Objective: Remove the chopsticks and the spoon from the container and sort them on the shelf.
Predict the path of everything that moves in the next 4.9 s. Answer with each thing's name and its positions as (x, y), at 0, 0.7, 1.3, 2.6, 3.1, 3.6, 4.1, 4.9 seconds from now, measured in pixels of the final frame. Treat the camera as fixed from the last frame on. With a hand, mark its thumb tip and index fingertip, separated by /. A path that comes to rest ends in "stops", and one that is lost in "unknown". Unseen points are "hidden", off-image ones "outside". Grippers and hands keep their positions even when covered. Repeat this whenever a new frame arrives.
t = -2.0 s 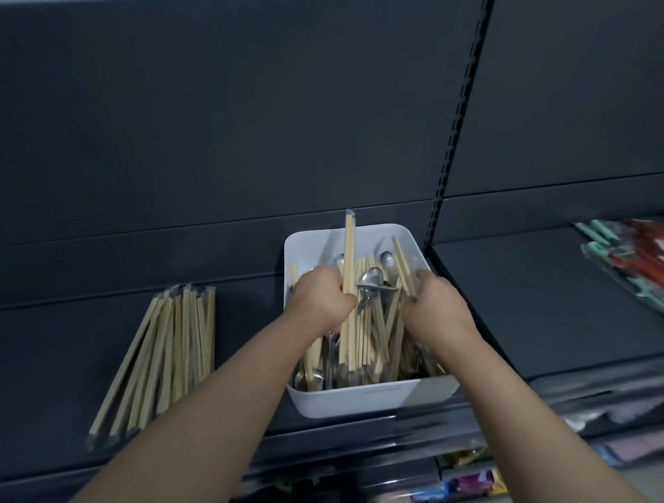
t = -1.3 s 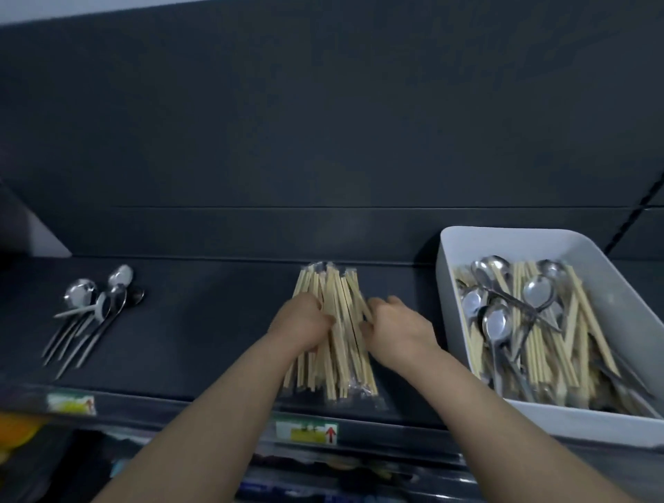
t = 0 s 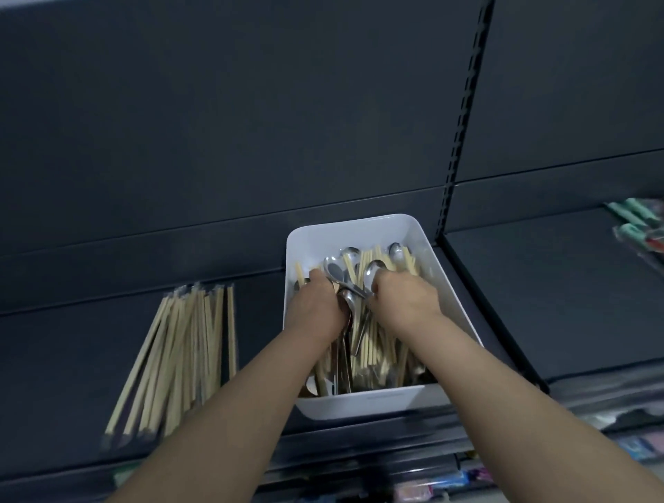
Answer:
metal spoon: (343, 327) (346, 327) (222, 297) outside outside hidden hidden hidden
metal spoon: (355, 287) (375, 296) (269, 278) outside outside outside hidden hidden
left hand: (338, 300)/(323, 284) (346, 309)/(331, 304) (224, 289)/(231, 297) outside outside outside (223, 397)/(240, 378) (374, 314)/(361, 309)
right hand: (381, 290)/(378, 285) (405, 318)/(402, 320) (276, 300)/(278, 300) outside outside outside/(0, 384) (247, 452)/(256, 415) (415, 320)/(404, 316)

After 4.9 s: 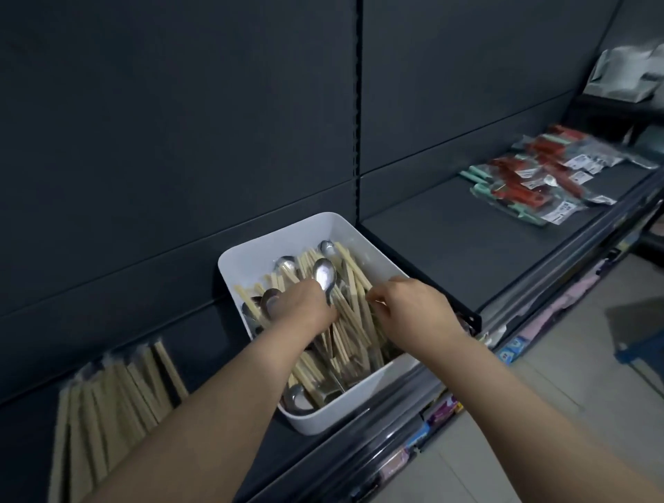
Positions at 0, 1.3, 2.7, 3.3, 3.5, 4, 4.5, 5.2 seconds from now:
metal spoon: (325, 290) (268, 283) outside outside outside hidden hidden hidden
metal spoon: hidden (322, 302) outside outside outside stops
left hand: (333, 310)/(320, 310) (274, 293)/(269, 294) outside outside outside (119, 487)/(140, 453) (300, 342)/(311, 333) (316, 292)/(293, 281)
right hand: (378, 300)/(365, 301) (333, 305)/(307, 290) outside outside outside (202, 498)/(200, 474) (390, 357)/(368, 344) (359, 287)/(351, 288)

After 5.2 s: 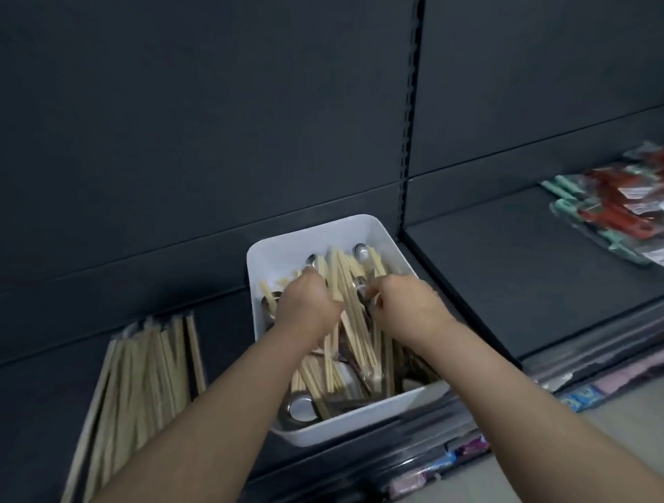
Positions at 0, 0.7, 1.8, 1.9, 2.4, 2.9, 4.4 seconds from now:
wrapped wooden chopsticks: (332, 311) (290, 269) (136, 381) stops
wrapped wooden chopsticks: (380, 316) (336, 268) hidden hidden hidden hidden hidden
wrapped wooden chopsticks: hidden hidden hidden hidden (347, 323) (346, 326) (285, 307)
wrapped wooden chopsticks: hidden hidden hidden hidden (384, 332) (385, 329) (355, 330)
left hand: (335, 300)/(315, 283) (301, 281)/(295, 299) (254, 299)/(261, 306) (295, 305)/(305, 313) (355, 337)/(346, 341) (357, 358)/(339, 343) (283, 312)/(296, 324)
right hand: (379, 304)/(372, 302) (331, 285)/(333, 254) (323, 316)/(313, 308) (371, 307)/(357, 300) (411, 322)/(384, 312) (407, 321)/(378, 315) (352, 325)/(351, 300)

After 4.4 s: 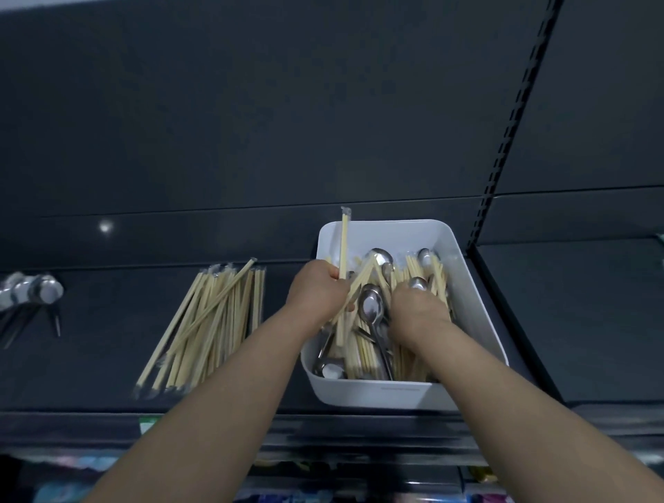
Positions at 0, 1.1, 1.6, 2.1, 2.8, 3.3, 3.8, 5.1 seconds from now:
wrapped wooden chopsticks: (342, 278) (208, 327) hidden hidden hidden hidden hidden hidden
wrapped wooden chopsticks: (399, 322) (233, 328) hidden hidden hidden hidden hidden hidden
wrapped wooden chopsticks: hidden hidden hidden (361, 278) (406, 320) (390, 279) (209, 314) hidden
wrapped wooden chopsticks: hidden hidden hidden (432, 315) (468, 306) (427, 273) (268, 319) (270, 316)
metal spoon: hidden hidden hidden hidden hidden hidden (364, 320) (384, 323)
metal spoon: hidden hidden hidden hidden hidden hidden (417, 329) (440, 307)
left hand: (339, 283)/(348, 297) (212, 292)/(229, 286) (338, 298)/(348, 303) (367, 292)/(351, 273) (427, 315)/(426, 317) (404, 275)/(385, 284) (223, 303)/(208, 315) (397, 337)/(381, 326)
right hand: (398, 317)/(402, 295) (253, 294)/(253, 295) (394, 321)/(388, 318) (407, 324)/(417, 299) (483, 306)/(468, 286) (431, 280)/(428, 261) (262, 313)/(261, 310) (462, 317)/(450, 313)

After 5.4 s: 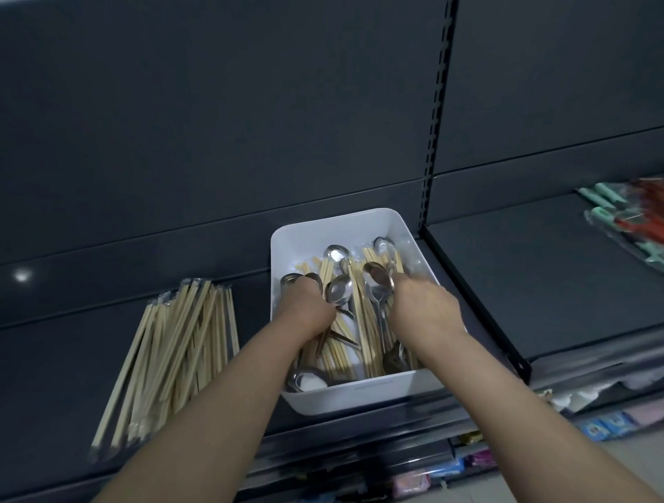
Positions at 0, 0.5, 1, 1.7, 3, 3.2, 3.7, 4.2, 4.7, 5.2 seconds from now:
metal spoon: (330, 306) (319, 290) (290, 274) outside outside outside hidden hidden hidden hidden
metal spoon: (392, 292) (379, 307) (346, 270) outside outside outside stops
metal spoon: hidden hidden hidden hidden hidden hidden hidden (310, 297) (314, 303) (329, 269)
left hand: (326, 311)/(318, 305) (306, 300)/(319, 303) (277, 281)/(289, 271) outside outside outside (159, 369)/(178, 361) (317, 326)/(322, 325) (316, 321)/(317, 320) (321, 270)/(324, 274)
right hand: (410, 296)/(396, 276) (382, 320)/(390, 324) (358, 279)/(347, 269) outside outside outside (221, 388)/(212, 380) (404, 322)/(386, 315) (400, 310)/(388, 299) (392, 316)/(387, 316)

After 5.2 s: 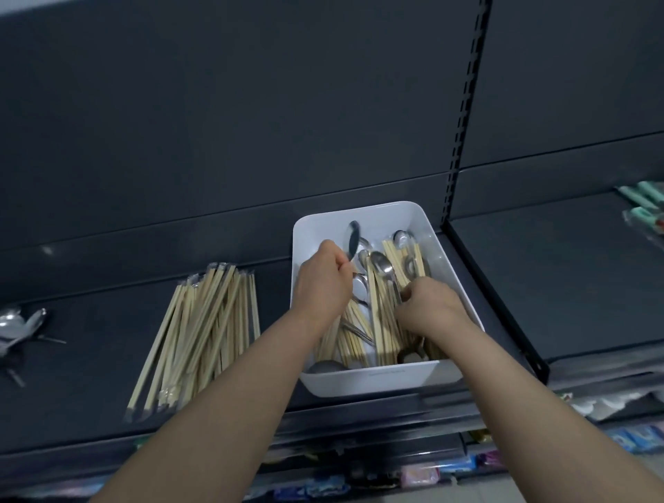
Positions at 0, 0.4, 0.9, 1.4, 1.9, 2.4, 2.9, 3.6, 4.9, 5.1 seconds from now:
metal spoon: (349, 259) (218, 273) outside outside outside hidden hidden hidden hidden hidden
metal spoon: (394, 285) (266, 255) (47, 336) (8, 354) (20, 352) (20, 352) (20, 352) (20, 352) (20, 352) hidden
wrapped wooden chopsticks: hidden hidden hidden hidden hidden hidden (421, 292) (415, 264) hidden hidden
left hand: (341, 260)/(343, 264) (218, 280)/(234, 268) outside outside (126, 311)/(143, 307) (333, 283)/(339, 293) (387, 299)/(370, 301) (377, 286)/(364, 294) (246, 266)/(255, 264) (311, 259)/(328, 259)
right hand: (409, 308)/(404, 309) (280, 282)/(275, 281) (45, 348)/(50, 352) outside/(4, 360) (155, 317)/(159, 311) (409, 281)/(395, 275) (426, 294)/(407, 288) (415, 275)/(420, 262) (298, 296)/(291, 291) (371, 283)/(366, 279)

